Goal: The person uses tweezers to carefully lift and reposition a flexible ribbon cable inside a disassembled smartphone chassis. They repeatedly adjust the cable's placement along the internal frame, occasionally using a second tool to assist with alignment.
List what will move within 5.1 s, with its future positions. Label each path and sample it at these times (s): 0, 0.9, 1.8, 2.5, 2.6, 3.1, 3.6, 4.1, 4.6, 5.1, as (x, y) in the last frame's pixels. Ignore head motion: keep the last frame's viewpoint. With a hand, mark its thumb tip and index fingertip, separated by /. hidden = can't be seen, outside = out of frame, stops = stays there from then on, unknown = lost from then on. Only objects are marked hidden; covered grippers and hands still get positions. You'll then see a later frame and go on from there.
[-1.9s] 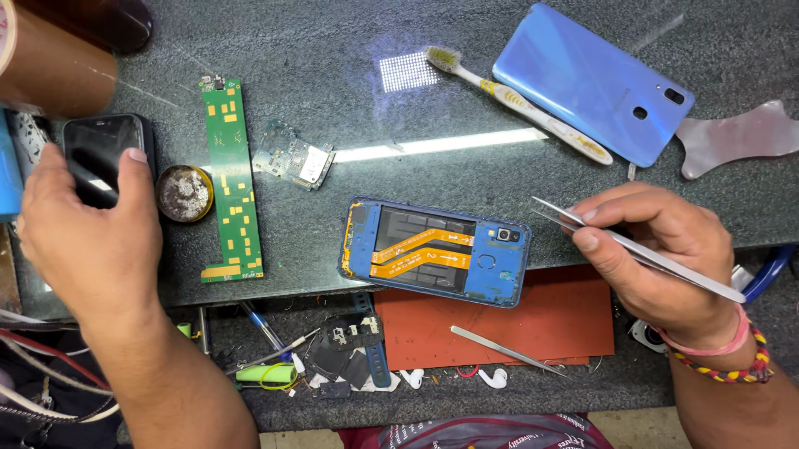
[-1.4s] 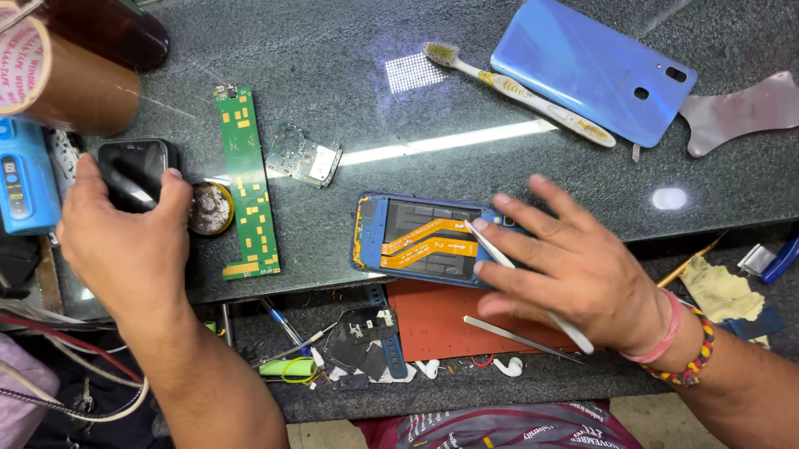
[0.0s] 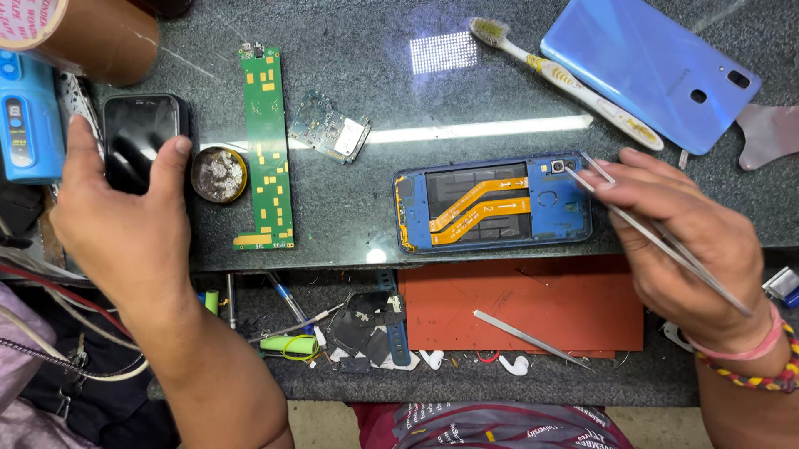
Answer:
opened blue phone chassis with orange ribbon cables: (493, 205) (502, 209) (512, 188) (511, 199) (511, 201) (516, 206) (516, 209) (511, 213) (518, 209) (499, 211)
long steel tweezers: (662, 239) hidden (692, 244) (722, 212) (730, 203) (669, 247) (605, 233) (593, 232) (598, 228) (584, 228)
left hand: (186, 151)/(81, 128) (436, 280)/(413, 185) (448, 268)/(410, 183) (462, 278)/(449, 210) (461, 280)/(450, 215) (470, 284)/(457, 216) (466, 284)/(455, 216) (465, 283)/(454, 214) (410, 256)/(384, 193) (190, 165)/(99, 141)

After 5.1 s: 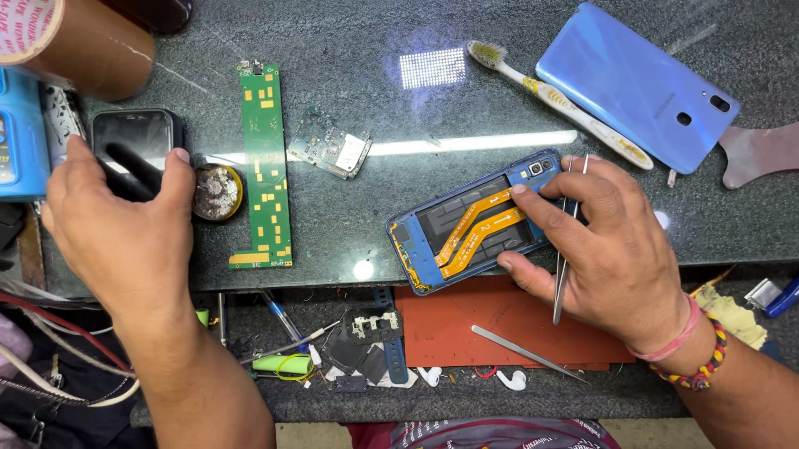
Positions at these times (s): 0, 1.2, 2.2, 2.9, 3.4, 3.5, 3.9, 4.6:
long steel tweezers: (566, 239) (570, 232) (539, 311) (529, 304) stops
left hand: (176, 176)/(83, 152) (171, 272)/(106, 236) (44, 250)/(74, 228) (92, 269)/(98, 212) (79, 300)/(126, 224) (87, 297)/(130, 221) (113, 266)/(125, 207) (167, 250)/(114, 182)
right hand: (504, 260)/(521, 195) (508, 253)/(526, 189) (524, 328)/(539, 313) (515, 323)/(528, 307) stops

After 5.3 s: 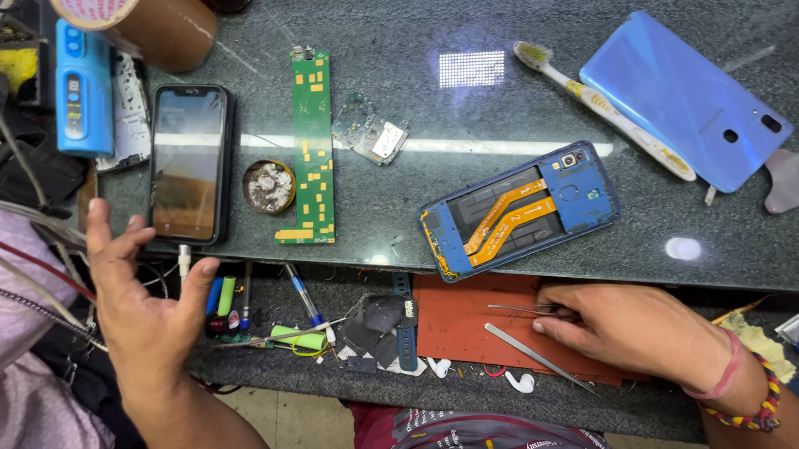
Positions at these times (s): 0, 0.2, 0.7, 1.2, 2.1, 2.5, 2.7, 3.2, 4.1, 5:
long steel tweezers: (556, 311) (555, 310) (551, 314) (543, 300) (539, 300) (540, 301) (541, 302) (544, 309) (527, 195) (538, 196)
left hand: (216, 259)/(146, 240) (227, 264)/(166, 243) (226, 269)/(128, 222) (228, 260)/(159, 234) (229, 196)/(151, 140) (234, 193)/(161, 137) (230, 194)/(151, 138) (382, 265)/(349, 206) (461, 295)/(413, 219) (450, 296)/(418, 229)
right hand: (540, 328)/(555, 315) (542, 328)/(556, 316) (535, 333)/(543, 309) (536, 330)/(523, 290) (535, 332)/(524, 292) (535, 332)/(524, 291) (534, 333)/(524, 293) (535, 339)/(530, 322) (472, 219)/(488, 209) (484, 220)/(499, 212)

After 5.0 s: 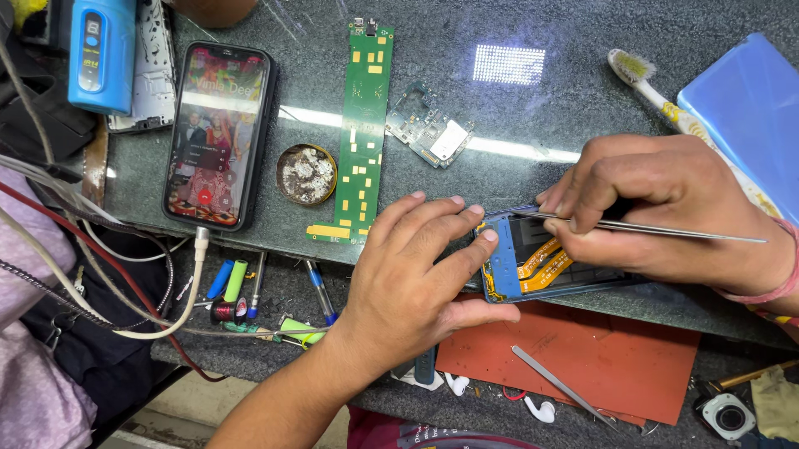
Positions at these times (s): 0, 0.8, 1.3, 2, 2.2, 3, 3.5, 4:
long steel tweezers: (639, 227) (622, 229) (648, 226) (668, 217) stops
right hand: (565, 242)/(584, 236) (566, 247)/(572, 238) (569, 240)/(595, 237) (593, 241)/(603, 228) (591, 228)/(598, 215) (584, 231)/(593, 215) (573, 225)/(581, 213) (572, 232)/(575, 220)

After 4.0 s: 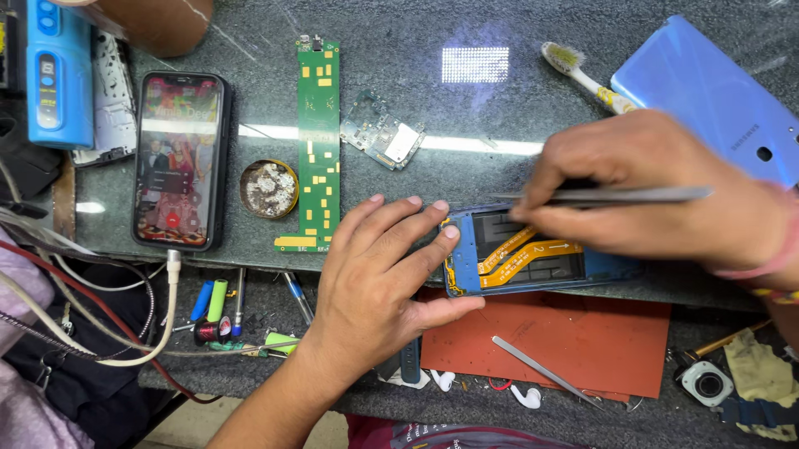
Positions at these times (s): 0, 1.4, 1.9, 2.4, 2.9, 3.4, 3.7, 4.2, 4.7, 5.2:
long steel tweezers: (604, 195) (573, 207) (599, 189) (573, 197) (581, 183) (527, 221) (537, 206) (510, 219) (593, 172) (574, 201)
right hand: (520, 220)/(522, 208) (512, 224)/(525, 209) (523, 218)/(535, 205) (510, 223)/(525, 208) (515, 213)/(514, 196) (510, 226)/(486, 199) (493, 204)/(485, 187) (466, 213)/(471, 194) (532, 155)/(519, 180) (514, 222)/(533, 216)

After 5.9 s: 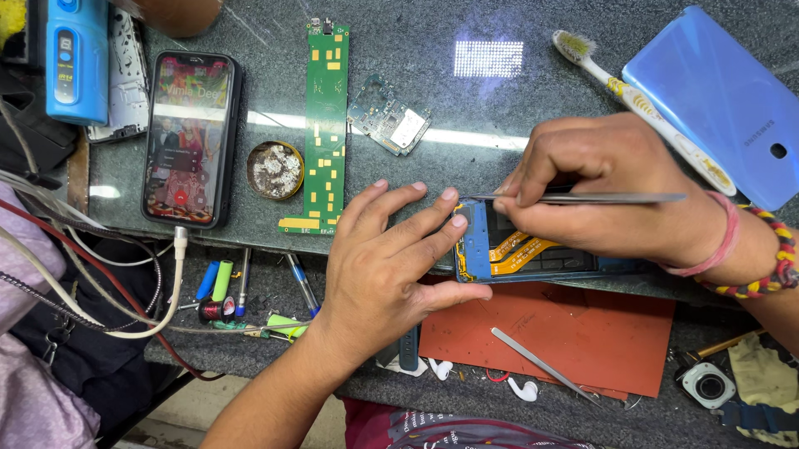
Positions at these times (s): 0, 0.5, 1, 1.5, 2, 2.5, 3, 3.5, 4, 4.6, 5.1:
long steel tweezers: (578, 197) (589, 191) (585, 213) (591, 208) (577, 200) (575, 199) (592, 192) (568, 204) (565, 207) (551, 219) (513, 232)
right hand: (510, 212)/(538, 209) (520, 210)/(544, 205) (533, 228)/(544, 217) (533, 225)/(544, 215) (522, 219)/(530, 209) (525, 217)/(529, 209) (524, 216)/(537, 204) (510, 220)/(525, 208) (515, 221)/(526, 208) (506, 190)/(494, 181) (460, 207)/(462, 191)

